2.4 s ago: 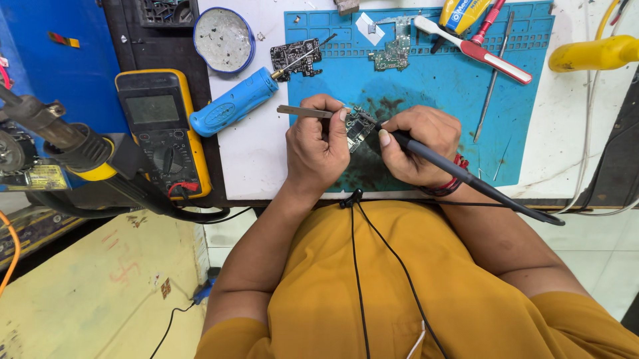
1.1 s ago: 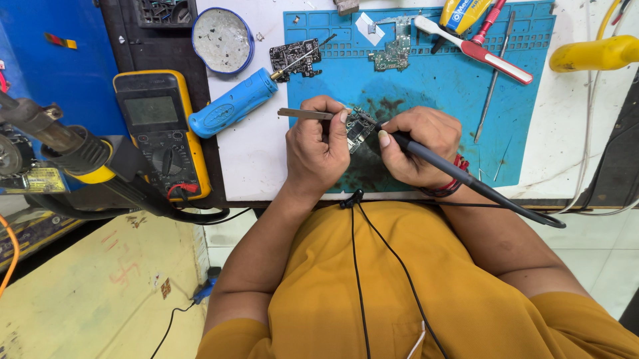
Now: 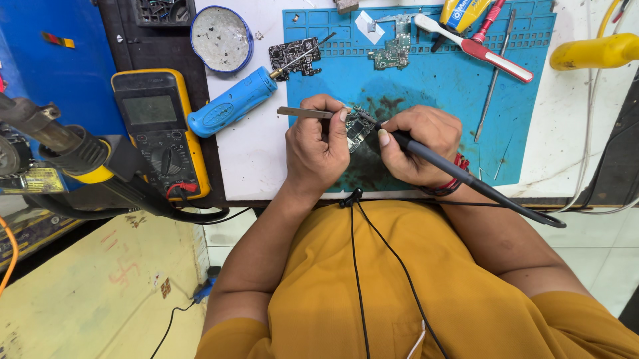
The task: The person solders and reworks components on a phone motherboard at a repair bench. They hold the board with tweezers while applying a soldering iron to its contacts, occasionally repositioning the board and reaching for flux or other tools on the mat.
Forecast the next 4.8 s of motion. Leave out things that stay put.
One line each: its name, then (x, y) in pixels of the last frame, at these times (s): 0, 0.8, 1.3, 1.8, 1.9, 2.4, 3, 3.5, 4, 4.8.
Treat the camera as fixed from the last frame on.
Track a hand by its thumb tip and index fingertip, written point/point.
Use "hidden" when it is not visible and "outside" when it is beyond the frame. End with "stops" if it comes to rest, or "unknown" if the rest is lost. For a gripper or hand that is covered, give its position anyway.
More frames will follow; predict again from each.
metal tweezers: (312, 114) (311, 113) (310, 113) (311, 115) (311, 116) (288, 115) (283, 120) (305, 117) (315, 122) (314, 122)
black and grey soldering iron: (439, 162) (439, 162) (439, 161) (438, 163) (438, 164) (397, 147) (387, 148) (437, 153) (451, 168) (452, 168)
small phone motherboard: (358, 128) (358, 127) (358, 127) (358, 128) (358, 128) (345, 128) (354, 122) (357, 117) stops
left hand: (344, 109)/(337, 104) (343, 111)/(336, 104) (344, 109)/(336, 104) (343, 111)/(336, 106) (343, 112)/(336, 107) (319, 108)/(313, 102) (315, 112)/(306, 106) (338, 112)/(331, 108) (348, 119)/(338, 115) (349, 118)/(339, 114)
right hand: (384, 130)/(391, 128) (384, 130)/(391, 130) (385, 129)/(391, 129) (383, 131)/(391, 130) (383, 132)/(392, 131) (372, 118)/(367, 107) (361, 145)/(370, 110) (395, 119)/(404, 108) (395, 139)/(402, 140) (395, 139)/(402, 141)

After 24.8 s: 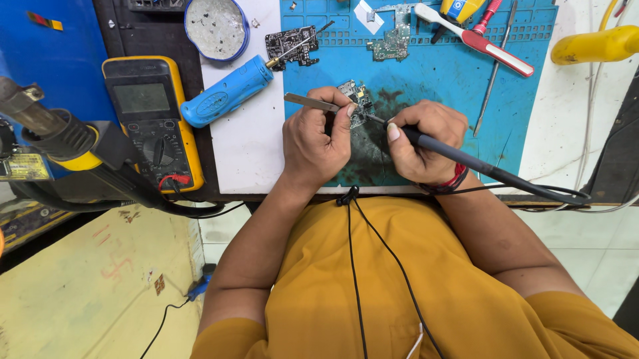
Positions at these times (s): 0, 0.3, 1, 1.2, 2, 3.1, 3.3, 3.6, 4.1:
metal tweezers: (318, 105) (319, 105) (308, 105) (285, 105) (294, 116) (308, 114) stops
black and grey soldering iron: (448, 152) (448, 152) (432, 151) (392, 145) (391, 133) (441, 171) stops
left hand: (351, 104)/(342, 102) (351, 104)/(343, 102) (341, 103)/(335, 100) (321, 98)/(313, 93) (326, 109)/(316, 103) (344, 112)/(333, 107) stops
right hand: (393, 121)/(400, 125) (393, 121)/(400, 125) (392, 110)/(392, 97) (375, 129)/(372, 95) (361, 118)/(384, 83) (387, 134)/(395, 129) (389, 135)/(397, 134) (385, 138)/(393, 136) (385, 138)/(392, 135)

